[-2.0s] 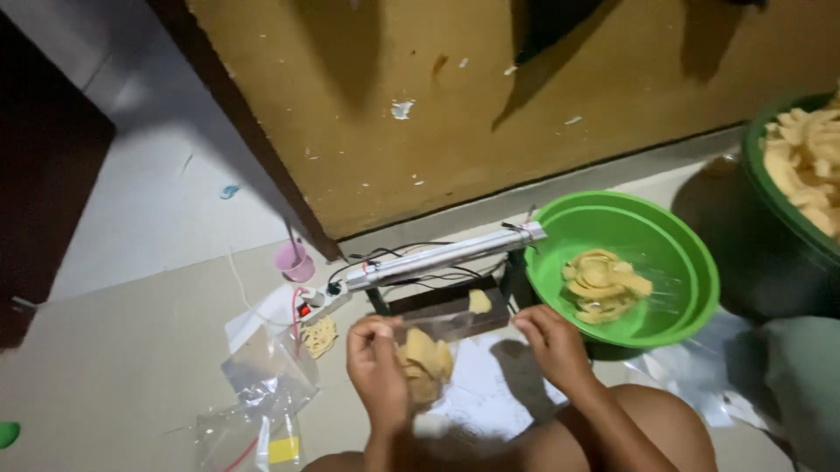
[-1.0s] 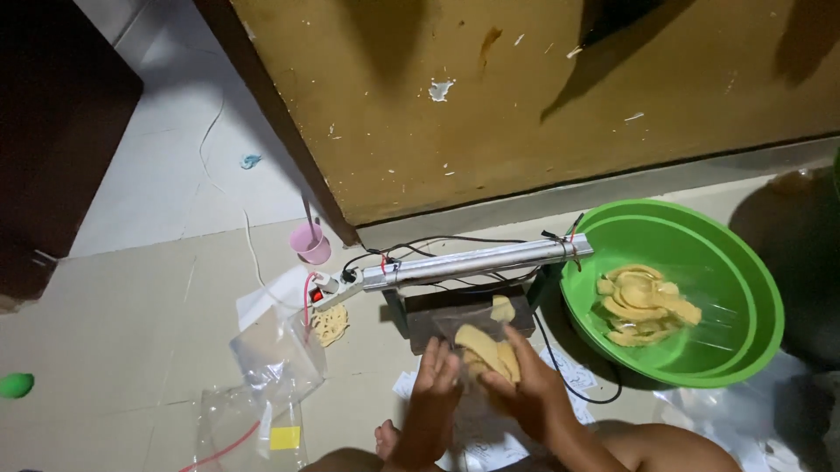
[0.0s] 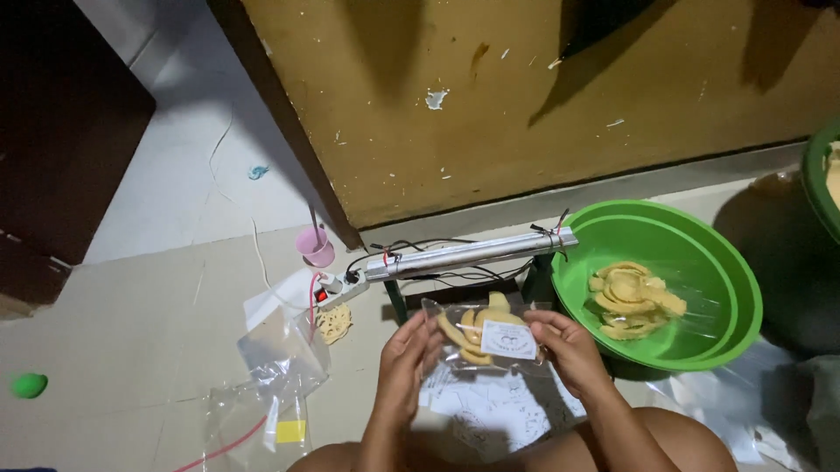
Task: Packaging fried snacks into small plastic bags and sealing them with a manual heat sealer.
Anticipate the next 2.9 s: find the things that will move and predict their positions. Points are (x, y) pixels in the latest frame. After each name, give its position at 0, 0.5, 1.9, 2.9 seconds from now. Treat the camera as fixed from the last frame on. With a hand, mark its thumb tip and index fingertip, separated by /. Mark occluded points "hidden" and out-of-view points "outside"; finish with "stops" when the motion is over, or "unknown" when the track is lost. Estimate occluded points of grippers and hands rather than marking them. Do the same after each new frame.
clear plastic bag of fried snacks: (483, 337) (483, 345) (487, 347) outside
left hand: (430, 328)/(425, 312) (451, 346)/(438, 322) (455, 351)/(446, 328) (440, 345)/(456, 356)
right hand: (532, 328)/(526, 317) (523, 328)/(516, 319) (527, 327)/(518, 317) outside

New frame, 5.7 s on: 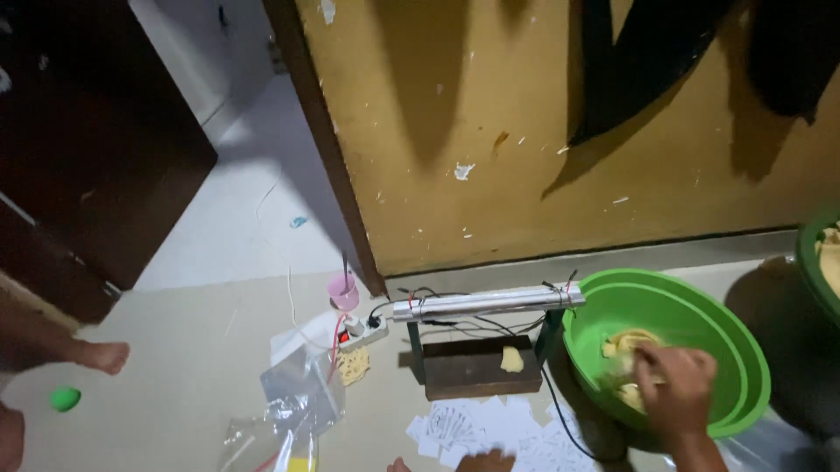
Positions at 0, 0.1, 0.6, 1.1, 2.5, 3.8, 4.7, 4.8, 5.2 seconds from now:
clear plastic bag of fried snacks: (635, 357) (618, 351) (481, 407) (447, 400) (448, 397) (450, 395) (488, 415) (487, 415) (490, 421)
small white printed paper label: hidden hidden hidden hidden hidden (507, 431) (521, 384) stops
left hand: (516, 471)/(520, 441) (537, 470)/(513, 412) (481, 407)/(483, 393) (421, 386)/(423, 372) (461, 388)/(419, 376) (463, 398)/(419, 370) (476, 441)/(474, 386) (476, 442)/(474, 387) (468, 443)/(476, 391)
right hand: (635, 362)/(638, 350) (596, 384)/(594, 371) (541, 381)/(540, 357) outside/(489, 457) (498, 451)/(489, 436) (519, 439)/(520, 431) (521, 400)/(522, 404) (525, 392)/(525, 393) (525, 401)/(523, 403)

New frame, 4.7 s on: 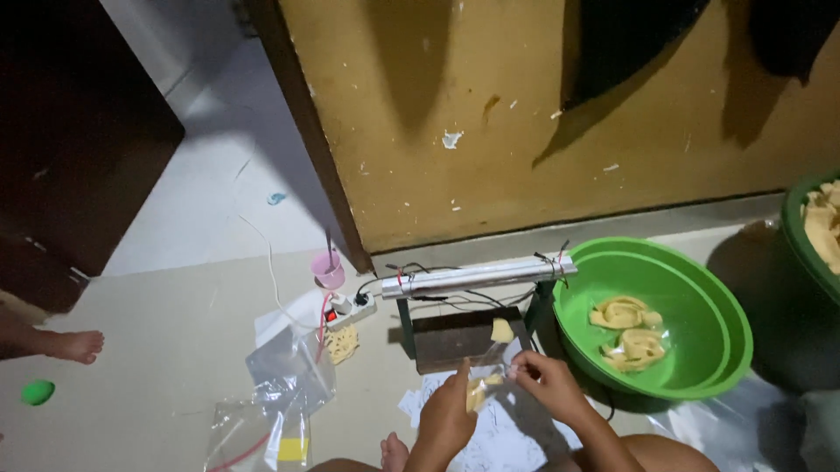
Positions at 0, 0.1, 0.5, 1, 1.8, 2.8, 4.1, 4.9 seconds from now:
clear plastic bag of fried snacks: (480, 385) (480, 386) (483, 392) (487, 413) (477, 393) (477, 392) (478, 375) (484, 374)
small white printed paper label: (512, 354) (511, 357) (512, 354) (501, 392) (511, 379) (499, 392) (537, 327) (527, 342)
left hand: (469, 411)/(466, 358) (469, 412)/(466, 359) (461, 413)/(468, 363) (471, 416)/(473, 384) (455, 407)/(464, 384) (457, 409)/(467, 380) (464, 397)/(451, 351) (469, 393)/(452, 343)
right hand: (513, 370)/(513, 373) (516, 362)/(516, 363) (516, 370)/(514, 372) (507, 398)/(509, 405) (523, 380)/(527, 389) (512, 400)/(516, 403) (546, 343)/(545, 333) (536, 349)/(534, 344)

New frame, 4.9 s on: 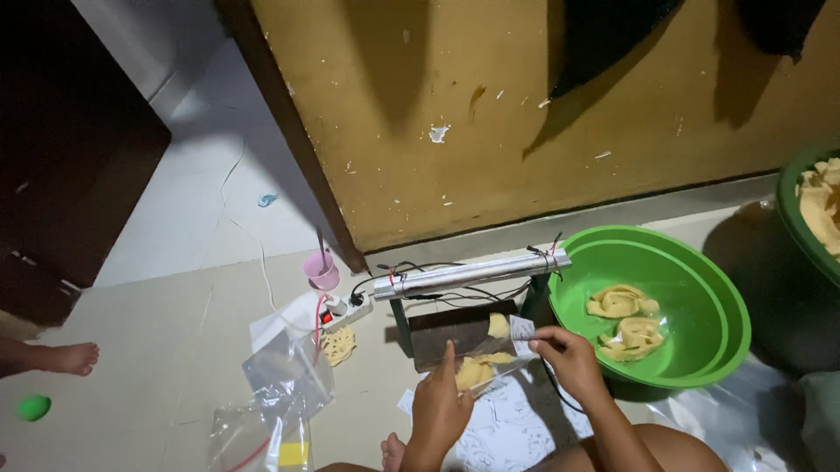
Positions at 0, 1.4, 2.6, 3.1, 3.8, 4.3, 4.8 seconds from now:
clear plastic bag of fried snacks: (480, 370) (466, 391) (510, 382) (510, 404) (500, 409) (508, 417) (495, 387)
small white printed paper label: (522, 336) (491, 398) (511, 384) (512, 414) hidden hidden (496, 398)
left hand: (466, 390)/(447, 340) (448, 407)/(449, 359) (495, 395)/(482, 344) (470, 385)/(473, 372) (458, 397)/(461, 404) (401, 430)/(469, 408) (453, 363)/(470, 357)
right hand: (532, 342)/(530, 337) (502, 406)/(510, 413) (527, 345)/(518, 340) (541, 371)/(531, 369) (559, 377)/(553, 381) (568, 416)/(567, 412) (549, 354)/(525, 353)

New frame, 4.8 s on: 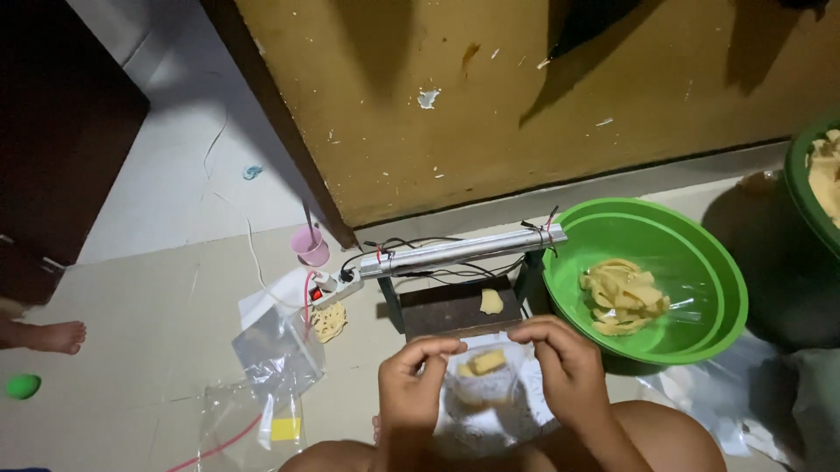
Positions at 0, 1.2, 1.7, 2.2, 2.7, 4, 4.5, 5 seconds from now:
clear plastic bag of fried snacks: (484, 375) (463, 330) (467, 333) (462, 334) (462, 333) (466, 381) (454, 395) (471, 377)
small white printed paper label: (484, 385) (464, 333) (465, 319) (459, 316) (459, 314) hidden (453, 370) (451, 358)
left hand: (440, 351)/(458, 344) (429, 296)/(430, 297) (417, 290)/(420, 289) (413, 286)/(413, 286) (414, 284)/(415, 284) (454, 333)/(457, 340) (407, 343)/(419, 344) (410, 347)/(406, 337)
right hand: (542, 340)/(516, 339) (493, 293)/(497, 298) (490, 275)/(492, 278) (486, 272)/(493, 281) (487, 270)/(495, 281) (466, 338)/(459, 332) (487, 385)/(485, 330) (483, 383)/(477, 361)

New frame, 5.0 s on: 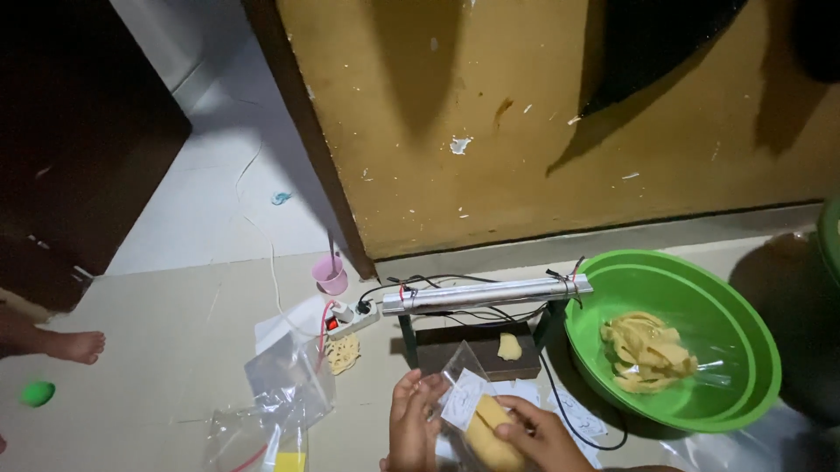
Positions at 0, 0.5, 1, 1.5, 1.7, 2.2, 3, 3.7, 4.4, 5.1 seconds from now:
clear plastic bag of fried snacks: (486, 422) (495, 409) (496, 389) (492, 392) (491, 393) (493, 392) (494, 396) (501, 393) (494, 393) (489, 381)
small white printed paper label: (466, 400) (455, 398) (460, 395) (452, 396) (452, 398) (456, 399) (459, 404) (466, 401) (458, 385) (451, 368)
left hand: (425, 385)/(421, 374) (444, 399)/(435, 373) (443, 390)/(450, 377) (449, 394)/(440, 373) (451, 398)/(442, 372) (450, 398)/(445, 378) (450, 399)/(452, 379) (454, 398)/(451, 386) (441, 401)/(444, 403) (437, 391)/(436, 380)
right hand: (498, 430)/(492, 405) (543, 392)/(537, 364) (540, 394)/(539, 372) (539, 394)/(536, 373) (541, 395)/(538, 373) (542, 394)/(537, 373) (545, 393)/(540, 380) (549, 389)/(544, 377) (546, 400)/(543, 389) (565, 393)/(544, 373)

